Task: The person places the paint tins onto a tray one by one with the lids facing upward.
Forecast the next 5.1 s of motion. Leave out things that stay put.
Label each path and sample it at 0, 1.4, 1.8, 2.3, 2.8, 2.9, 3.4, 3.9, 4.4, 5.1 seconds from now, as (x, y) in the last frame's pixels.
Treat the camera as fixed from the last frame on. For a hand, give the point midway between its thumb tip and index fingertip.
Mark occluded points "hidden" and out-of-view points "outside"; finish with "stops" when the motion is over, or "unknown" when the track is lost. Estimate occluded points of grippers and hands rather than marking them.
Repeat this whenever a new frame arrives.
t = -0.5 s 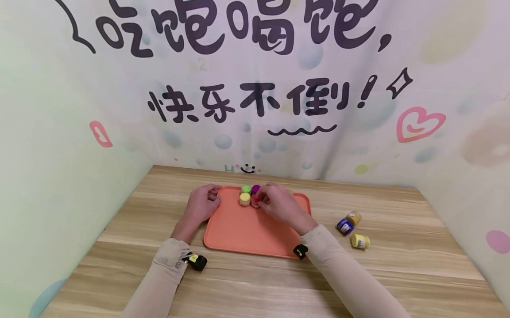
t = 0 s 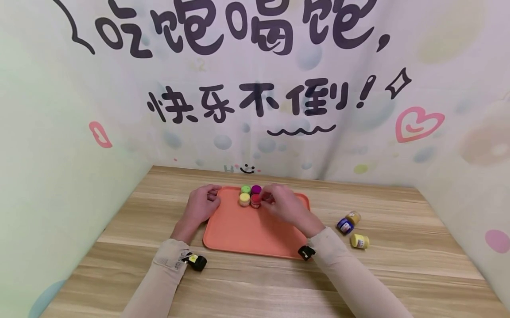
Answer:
dark blue paint tin: (345, 226) (345, 226) (345, 226) (345, 226) (345, 223) (345, 223) (344, 224) (339, 221) (330, 218) (319, 213)
right hand: (260, 203) (317, 206) (327, 211) (336, 217) (336, 223) (336, 224) (336, 228) (330, 223) (323, 216) (313, 211)

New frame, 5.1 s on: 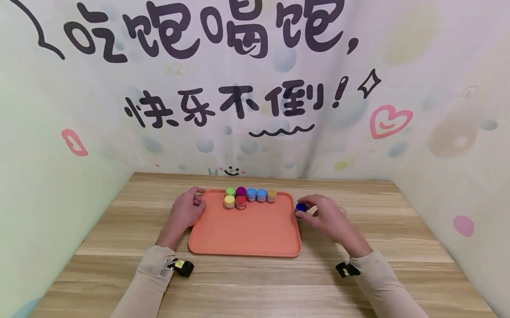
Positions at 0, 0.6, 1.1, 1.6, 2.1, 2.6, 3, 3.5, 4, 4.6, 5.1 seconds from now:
dark blue paint tin: (301, 210) (289, 206) (281, 204) (271, 202) (262, 202) (255, 203) stops
right hand: (296, 209) (284, 206) (275, 203) (265, 201) (257, 201) (250, 203) (249, 204) (250, 207) (250, 207) (250, 206) (258, 201)

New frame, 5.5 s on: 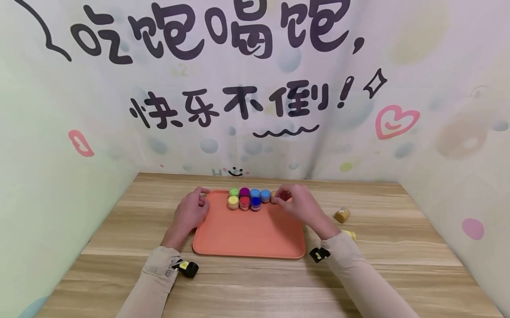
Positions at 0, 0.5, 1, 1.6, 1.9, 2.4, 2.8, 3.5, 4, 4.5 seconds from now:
ochre paint tin: (342, 215) (342, 215) (342, 215) (342, 215) (342, 215) (340, 215) (340, 215) (338, 212) (329, 208) (318, 208)
right hand: (274, 201) (292, 200) (313, 200) (333, 201) (337, 203) (340, 210) (339, 211) (334, 208) (324, 205) (315, 204)

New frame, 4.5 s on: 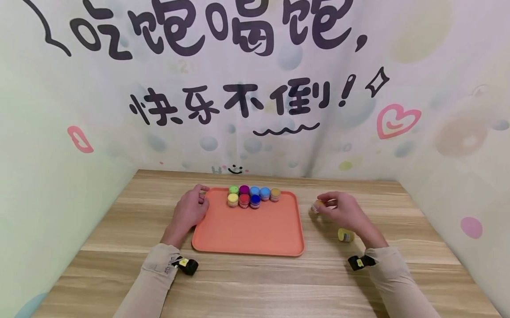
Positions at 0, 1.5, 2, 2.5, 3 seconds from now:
ochre paint tin: (318, 207) (290, 204) (281, 202) (274, 203) hidden
right hand: (315, 203) (287, 203) (277, 202) (269, 204) unknown

